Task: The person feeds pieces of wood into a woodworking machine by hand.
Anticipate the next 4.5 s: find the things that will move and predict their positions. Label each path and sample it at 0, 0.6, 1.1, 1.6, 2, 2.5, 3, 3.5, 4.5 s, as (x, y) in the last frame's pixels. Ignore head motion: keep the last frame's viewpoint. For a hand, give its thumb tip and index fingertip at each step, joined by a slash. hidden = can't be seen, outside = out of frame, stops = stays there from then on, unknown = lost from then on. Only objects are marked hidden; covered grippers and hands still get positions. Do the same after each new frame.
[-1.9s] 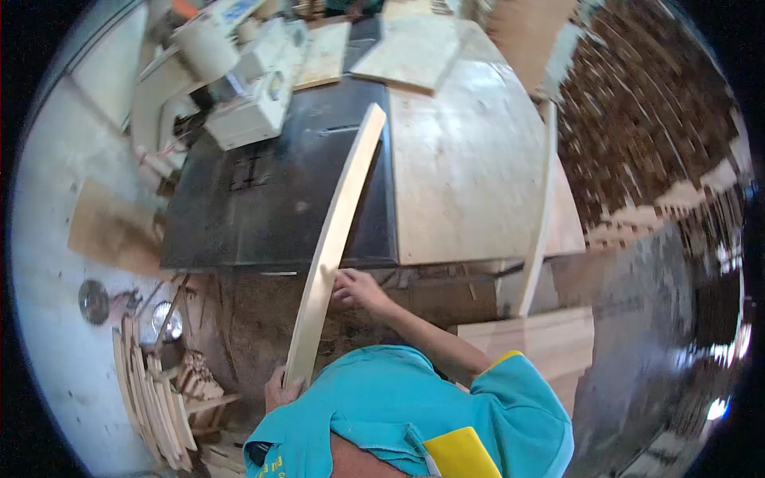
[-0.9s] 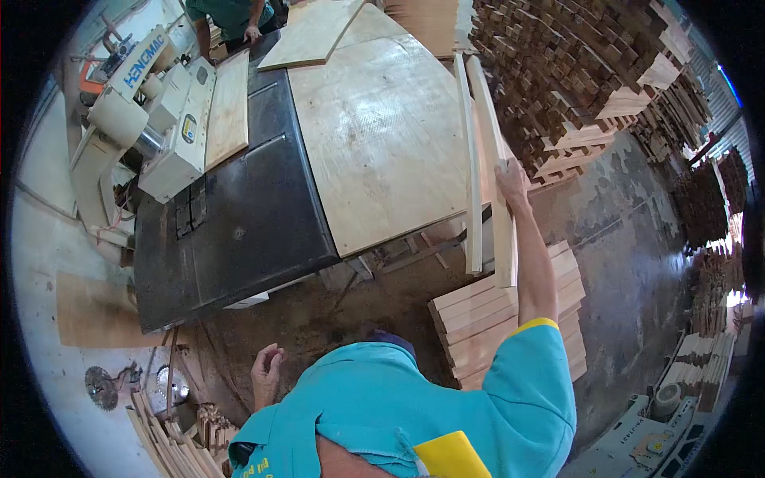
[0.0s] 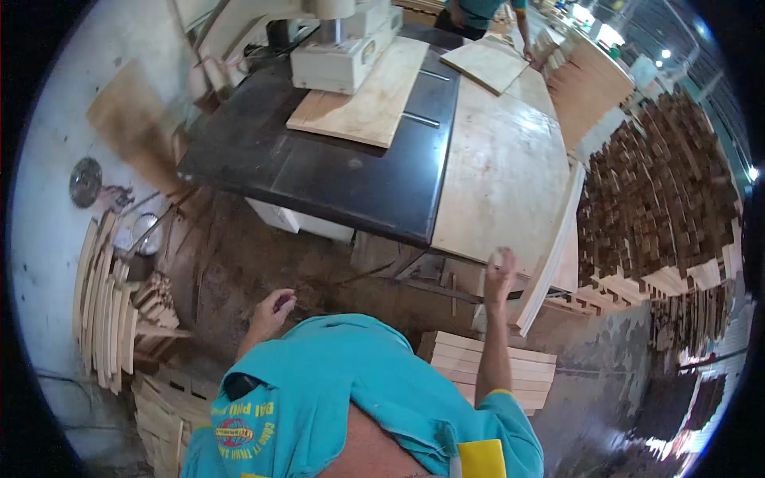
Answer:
narrow wooden strip: hidden (174, 191) (174, 191) (174, 191) (222, 192) (213, 220) (240, 228) (320, 195) (445, 194)
wide wooden board: (373, 96) (373, 96) (373, 96) (340, 166) (330, 187) (356, 235) (409, 233) (443, 185) (514, 85)
left hand: (291, 301)/(291, 293) (273, 315)/(275, 303) (257, 303)/(260, 293) (228, 273)/(228, 263) (231, 237)/(224, 225) (227, 290)/(222, 281) (215, 327)/(208, 315) (260, 315)/(252, 301) (343, 280)/(344, 258)
right hand: (493, 258)/(503, 250) (414, 328)/(418, 321) (395, 295)/(399, 288) (357, 243)/(361, 241) (335, 271)/(332, 268) (386, 342)/(381, 338) (416, 321)/(411, 316) (390, 274)/(400, 250) (420, 209)/(415, 207)

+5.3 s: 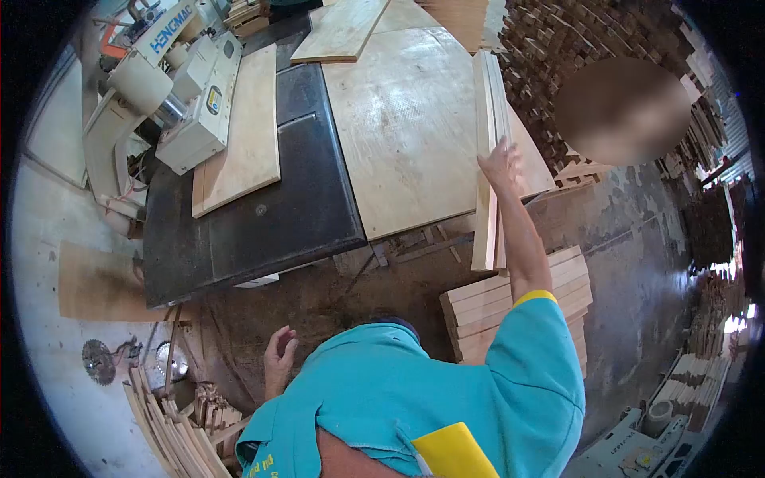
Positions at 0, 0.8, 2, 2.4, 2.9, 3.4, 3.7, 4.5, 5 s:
narrow wooden strip: hidden (181, 232) (197, 291) (210, 310) (217, 341) (240, 270) (241, 258) (261, 232) (397, 166)
wide wooden board: (250, 129) (250, 129) (227, 293) (247, 323) (273, 335) (257, 250) (266, 200) (268, 33) (268, 33)
left hand: (296, 342)/(290, 329) (277, 359)/(272, 348) (212, 353)/(205, 345) (241, 369)/(241, 361) (249, 418)/(238, 408) (254, 366)/(241, 355) (257, 365)/(245, 354) (275, 358)/(267, 347) (295, 299)/(290, 283)
right hand: (484, 157)/(507, 138) (433, 182)/(445, 162) (303, 315)/(303, 314) (360, 336)/(355, 337) (390, 356)/(385, 356) (341, 300)/(347, 272) (339, 279)/(331, 258) (283, 261)/(287, 264) (390, 170)/(400, 171)

